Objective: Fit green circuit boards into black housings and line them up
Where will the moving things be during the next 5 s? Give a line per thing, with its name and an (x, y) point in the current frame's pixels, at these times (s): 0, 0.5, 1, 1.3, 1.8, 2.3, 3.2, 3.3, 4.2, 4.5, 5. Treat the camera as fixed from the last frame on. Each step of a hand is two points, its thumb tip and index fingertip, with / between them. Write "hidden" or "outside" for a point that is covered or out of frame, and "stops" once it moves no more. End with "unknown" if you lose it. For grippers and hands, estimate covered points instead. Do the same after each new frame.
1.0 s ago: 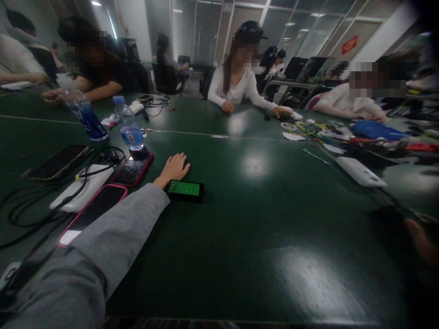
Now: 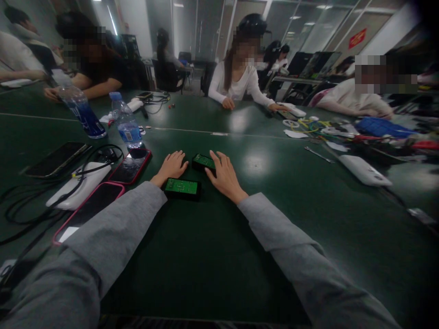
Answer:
black plastic housing: (203, 164) (204, 165) (232, 154) (253, 154) (255, 154) (252, 156) (251, 150) (251, 151) (256, 154) stops
black plastic housing: (182, 189) (182, 189) (182, 189) (182, 189) (182, 189) (182, 189) (182, 189) (182, 189) (200, 174) (222, 160) (223, 161)
green circuit board with small screen: (204, 161) (206, 162) (234, 151) (255, 152) (257, 151) hidden hidden hidden hidden hidden hidden
green circuit board with small screen: (181, 186) (181, 186) (181, 186) (181, 186) (181, 186) (181, 186) (181, 186) (181, 186) (199, 172) (223, 157) (223, 157)
right hand: (207, 168)/(209, 151) (209, 172)/(209, 157) (234, 164)/(243, 151) (252, 163)/(262, 155) (255, 158)/(266, 155) (250, 160)/(261, 151) (247, 160)/(250, 150) (249, 161)/(252, 151) (203, 182)/(205, 169) (220, 162)/(229, 159) (227, 158)/(227, 156)

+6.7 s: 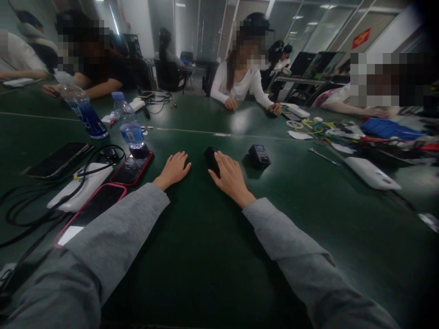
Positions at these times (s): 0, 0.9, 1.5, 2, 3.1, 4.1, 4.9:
black plastic housing: (259, 156) (259, 156) (259, 156) (259, 156) (272, 154) (253, 154) (268, 158)
black plastic housing: (213, 159) (216, 152) (234, 137) (234, 151) stops
right hand: (211, 170)/(213, 155) (209, 161)/(210, 150) (227, 151)/(228, 137) (231, 160)/(231, 149) (271, 162)/(278, 152) (252, 162)/(257, 150) (273, 157)/(279, 150)

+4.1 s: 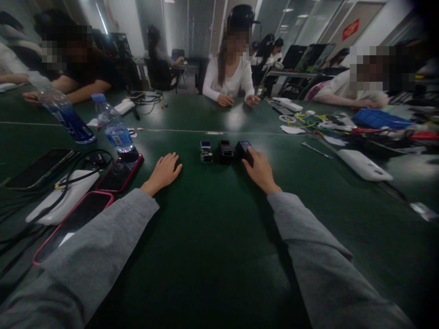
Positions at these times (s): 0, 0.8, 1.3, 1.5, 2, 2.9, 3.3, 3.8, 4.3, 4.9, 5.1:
black plastic housing: (244, 152) (260, 155) (262, 153) (262, 153) (262, 153) (262, 153) (262, 153) (262, 153) (262, 153) (258, 154) (251, 154)
green circuit board with small screen: hidden (244, 152) (244, 152) (244, 152) (244, 152) (242, 152) (242, 153) (237, 154) stops
right hand: (244, 160)/(248, 147) (265, 155)/(270, 146) (205, 166)/(203, 151) (205, 164)/(202, 153) (212, 155)/(211, 142) (243, 158)/(247, 146) (239, 165)/(245, 152) (234, 167)/(234, 155) (233, 166)/(230, 159) (256, 159)/(262, 149) (252, 162)/(253, 150)

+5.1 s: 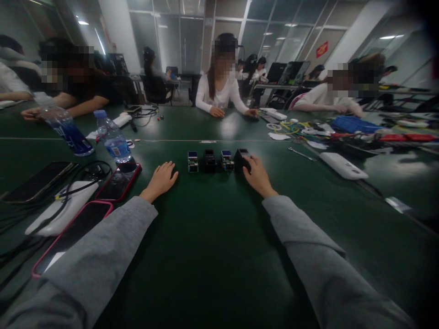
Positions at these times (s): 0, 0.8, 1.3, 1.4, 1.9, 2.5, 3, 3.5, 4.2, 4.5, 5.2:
black plastic housing: (242, 160) (239, 159) (243, 161) (243, 161) (240, 158) (241, 160) (242, 160) (242, 160) (246, 161) (246, 162) (193, 210)
left hand: (177, 173)/(175, 165) (189, 169)/(187, 159) (196, 171)/(197, 162) (197, 170)/(197, 162) (174, 167)/(172, 160) stops
right hand: (244, 167)/(243, 156) (233, 165)/(233, 155) (207, 173)/(205, 159) (207, 173)/(204, 160) (232, 164)/(232, 155) (243, 169)/(247, 158) (241, 169)/(245, 158) (243, 166)/(248, 160) (256, 159)/(252, 164) (244, 165)/(250, 159) (194, 225)/(192, 198)

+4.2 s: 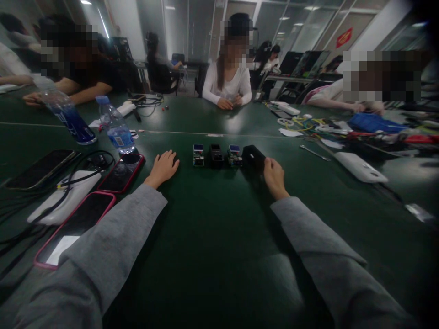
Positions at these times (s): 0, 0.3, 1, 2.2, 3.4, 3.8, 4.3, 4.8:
black plastic housing: (254, 157) (255, 158) (197, 205) stops
green circuit board with small screen: (235, 156) (235, 156) (235, 156) (244, 159) (240, 158) (239, 158) (233, 156) (230, 156)
right hand: (267, 156)/(261, 160) (253, 161)/(260, 156) (198, 223)/(198, 194) (239, 159)/(248, 150) (239, 159)/(243, 153) (236, 162)/(244, 154) (231, 166)/(227, 155) (232, 167)/(228, 155)

